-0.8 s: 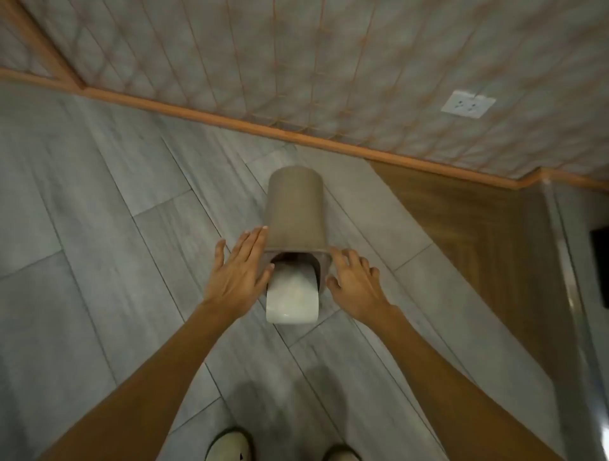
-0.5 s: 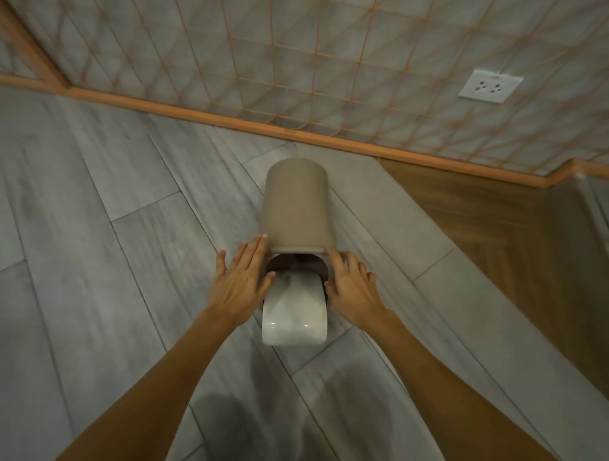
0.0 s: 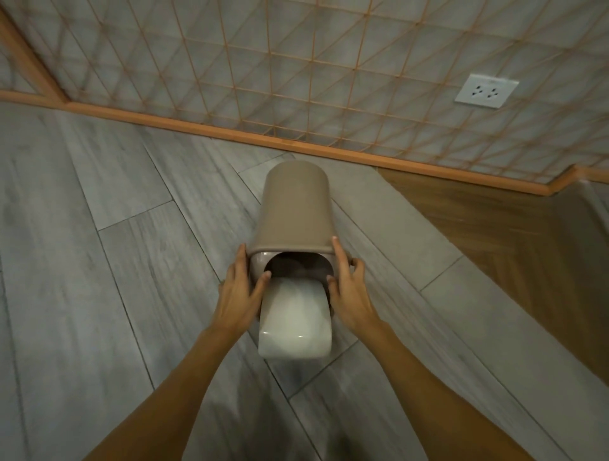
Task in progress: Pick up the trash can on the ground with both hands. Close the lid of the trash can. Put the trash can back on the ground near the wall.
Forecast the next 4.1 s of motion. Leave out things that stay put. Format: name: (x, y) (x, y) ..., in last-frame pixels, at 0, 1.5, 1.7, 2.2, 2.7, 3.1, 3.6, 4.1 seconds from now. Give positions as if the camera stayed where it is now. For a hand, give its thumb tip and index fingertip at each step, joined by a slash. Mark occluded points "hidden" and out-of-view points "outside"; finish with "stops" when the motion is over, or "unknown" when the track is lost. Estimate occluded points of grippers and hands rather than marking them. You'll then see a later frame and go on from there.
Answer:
brown trash can with white swing lid: (296, 247) (316, 231) (312, 230) (319, 231) (320, 215) (328, 179) (328, 155) (332, 142)
left hand: (270, 270)/(242, 241) (289, 166)/(266, 152) (258, 173)/(256, 181) (258, 223)/(245, 210) (268, 209)/(267, 195) (288, 172)/(283, 165) (288, 135)/(283, 133) (298, 124)/(296, 123)
right hand: (329, 275)/(337, 234) (369, 165)/(376, 173) (342, 184)/(370, 180) (395, 191)/(393, 194) (380, 222)/(377, 194) (391, 177)/(387, 170) (376, 145)/(375, 145) (368, 137)/(375, 134)

